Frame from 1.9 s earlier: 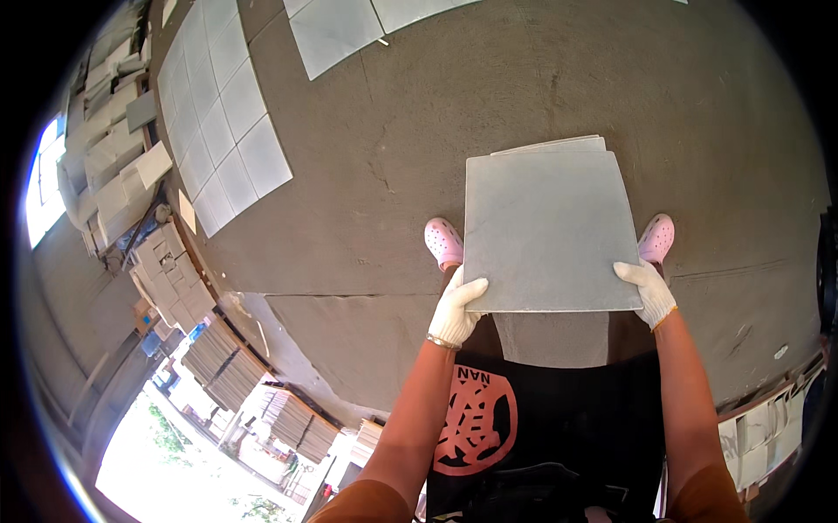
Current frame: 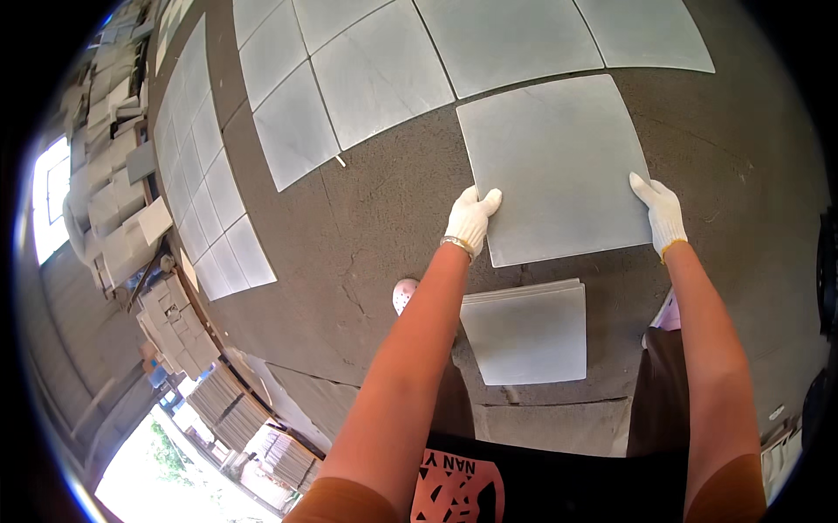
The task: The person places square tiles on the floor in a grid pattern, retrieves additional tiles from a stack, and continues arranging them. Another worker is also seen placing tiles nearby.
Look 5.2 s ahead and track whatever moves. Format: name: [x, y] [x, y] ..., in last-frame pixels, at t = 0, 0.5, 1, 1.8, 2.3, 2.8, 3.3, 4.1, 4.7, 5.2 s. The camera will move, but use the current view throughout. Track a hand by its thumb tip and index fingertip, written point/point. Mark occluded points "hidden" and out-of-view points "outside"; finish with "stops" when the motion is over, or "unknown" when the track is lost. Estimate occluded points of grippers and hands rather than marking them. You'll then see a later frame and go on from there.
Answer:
square gray stone tile: [528, 336] [528, 336] [528, 336] [528, 336] [528, 336] [528, 336] [527, 336] [528, 352] [723, 232] [768, 237]
left hand: [499, 192]/[501, 191] [502, 186]/[498, 181] [500, 189]/[492, 188] [499, 187]/[481, 197] [494, 195]/[478, 205] [467, 326]/[461, 326] [486, 344]/[471, 328] [484, 342]/[472, 325] [478, 324]/[473, 315] [478, 333]/[470, 329]
right hand: [634, 177]/[630, 189] [624, 171]/[621, 178] [616, 175]/[620, 182] [619, 175]/[631, 185] [627, 218]/[640, 221] [584, 331]/[592, 323] [583, 339]/[593, 329] [564, 378]/[564, 365] [776, 301]/[774, 289] [769, 271]/[762, 263]

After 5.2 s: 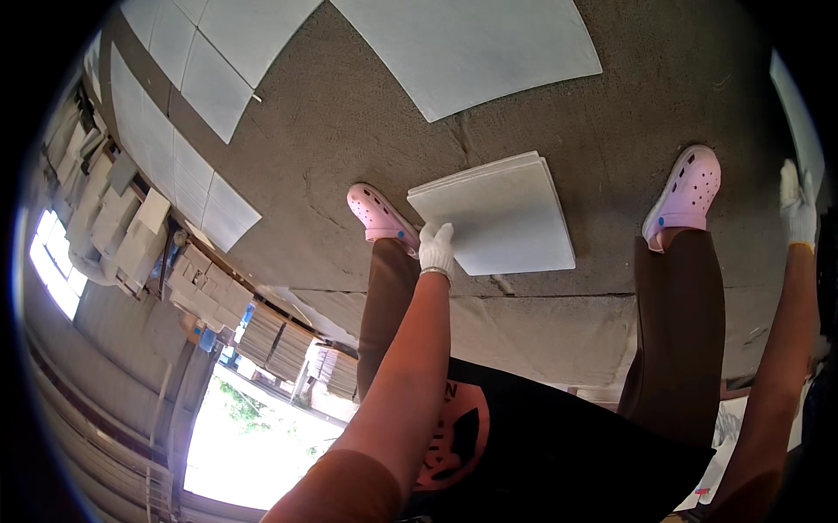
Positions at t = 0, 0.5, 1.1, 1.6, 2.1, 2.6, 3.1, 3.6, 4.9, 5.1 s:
square gray stone tile: [498, 218] [498, 218] [462, 220] [457, 238] [428, 264] [291, 248] [251, 198] [301, 161] [310, 107] [313, 107]
left hand: [444, 226]/[439, 223] [441, 231]/[430, 219] [450, 233]/[440, 218] [444, 228]/[434, 216] [439, 226]/[440, 214] [386, 253]/[418, 230] [297, 205]/[310, 181] [323, 180]/[336, 174] [309, 139]/[324, 136] [311, 139]/[325, 140]
right hand: [800, 175]/[792, 161] [546, 223]/[565, 203] [556, 228]/[566, 209] [533, 246]/[543, 229] [517, 290]/[519, 266] [459, 294]/[476, 227] [359, 196]/[364, 172] [387, 117]/[418, 114] [399, 79]/[427, 79] [401, 80]/[431, 78]

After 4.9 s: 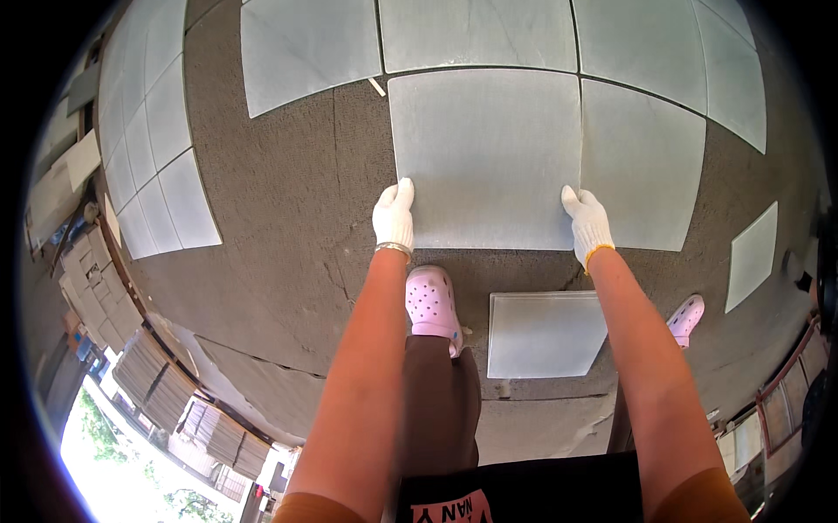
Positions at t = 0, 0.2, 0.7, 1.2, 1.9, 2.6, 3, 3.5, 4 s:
left hand: [406, 180]/[410, 185] [407, 181]/[406, 190] [424, 206]/[393, 186] [422, 208]/[389, 183] [427, 233]/[397, 225] [426, 233]/[399, 224] [444, 264]/[428, 261] [498, 325]/[476, 317] [492, 332]/[474, 319]
right hand: [566, 188]/[565, 195] [563, 188]/[566, 196] [564, 190]/[569, 206] [568, 199]/[577, 186] [555, 250]/[565, 230] [559, 252]/[568, 231] [596, 265]/[597, 248] [594, 331]/[604, 314] [593, 336]/[602, 329]

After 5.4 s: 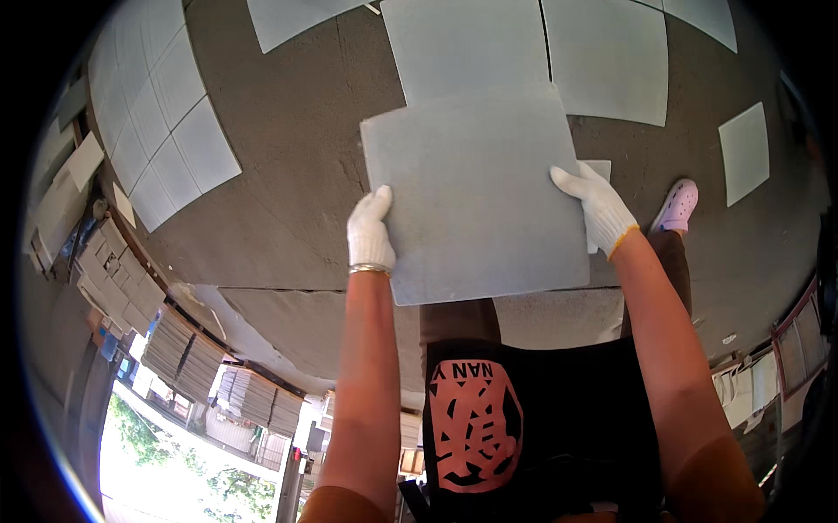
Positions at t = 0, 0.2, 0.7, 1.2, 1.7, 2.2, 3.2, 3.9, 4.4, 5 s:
square gray stone tile: [474, 194] [378, 164] [374, 153] [330, 108] [332, 84] [336, 83] [340, 78] [328, 72] stops
left hand: [383, 188]/[390, 187] [285, 180]/[299, 178] [313, 180]/[324, 177] [286, 126]/[290, 126] [289, 100]/[291, 96] [291, 102]/[289, 96] [334, 127]/[308, 110] [405, 113]/[389, 86] [400, 100]/[394, 69] [403, 100]/[396, 71]
right hand: [555, 163]/[549, 162] [440, 112]/[443, 107] [445, 94]/[456, 96] [391, 77]/[406, 80] [390, 71]/[405, 73] [391, 73]/[417, 77] [398, 63]/[405, 62] [555, 148]/[557, 138] [498, 100]/[507, 87] [502, 102]/[509, 89]

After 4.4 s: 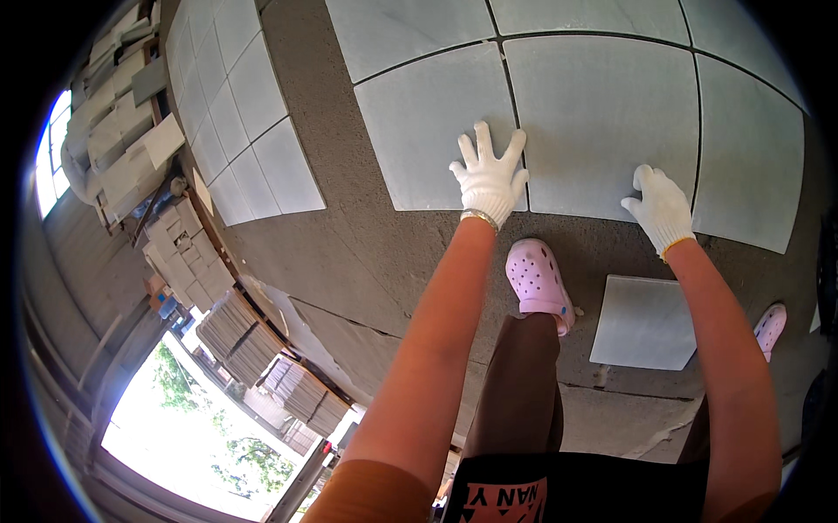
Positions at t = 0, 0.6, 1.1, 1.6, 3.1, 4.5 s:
square gray stone tile: [439, 127] [438, 128] [442, 132] [444, 136] [455, 136] [455, 136]
square gray stone tile: [644, 322] [644, 322] [644, 322] [644, 322] [644, 322] [644, 341]
left hand: [519, 176]/[515, 135] [522, 177]/[517, 138] [496, 185]/[460, 149] [426, 196]/[385, 188] [568, 253]/[562, 254] [624, 346]/[615, 338]
right hand: [631, 201]/[644, 186] [635, 203]/[645, 188] [634, 203]/[646, 189] [638, 201]/[650, 187] [636, 204]/[645, 191] [702, 336]/[704, 315]

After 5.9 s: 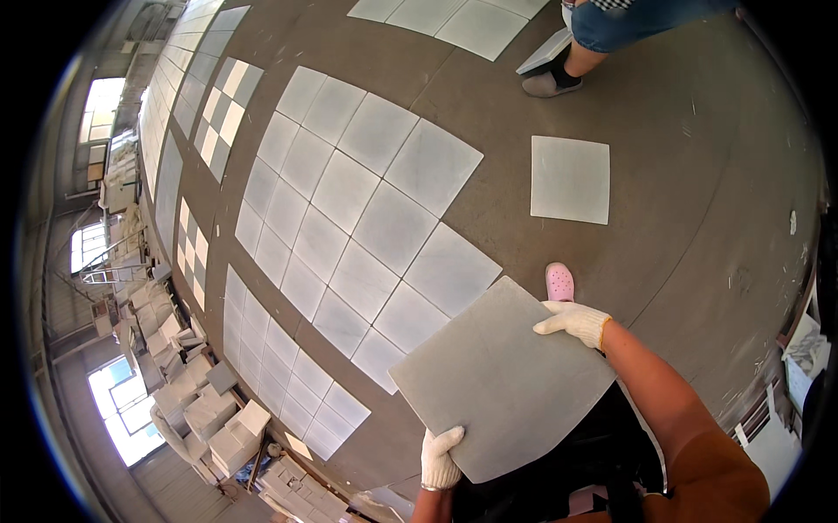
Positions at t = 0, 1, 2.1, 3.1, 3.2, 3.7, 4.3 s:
square gray stone tile: [500, 379] [446, 356] [450, 357] [544, 247] [543, 236] [500, 219] [490, 214]
left hand: [459, 433]/[455, 404] [420, 418]/[432, 394] [440, 411]/[437, 384] [541, 306]/[549, 308] [536, 292]/[547, 295] [492, 256]/[501, 264] [481, 249]/[490, 252]
right hand: [537, 331]/[527, 320] [469, 291]/[473, 269] [489, 285]/[494, 269] [573, 183]/[577, 185] [573, 175]/[577, 179] [548, 188]/[544, 186] [533, 186]/[530, 184]

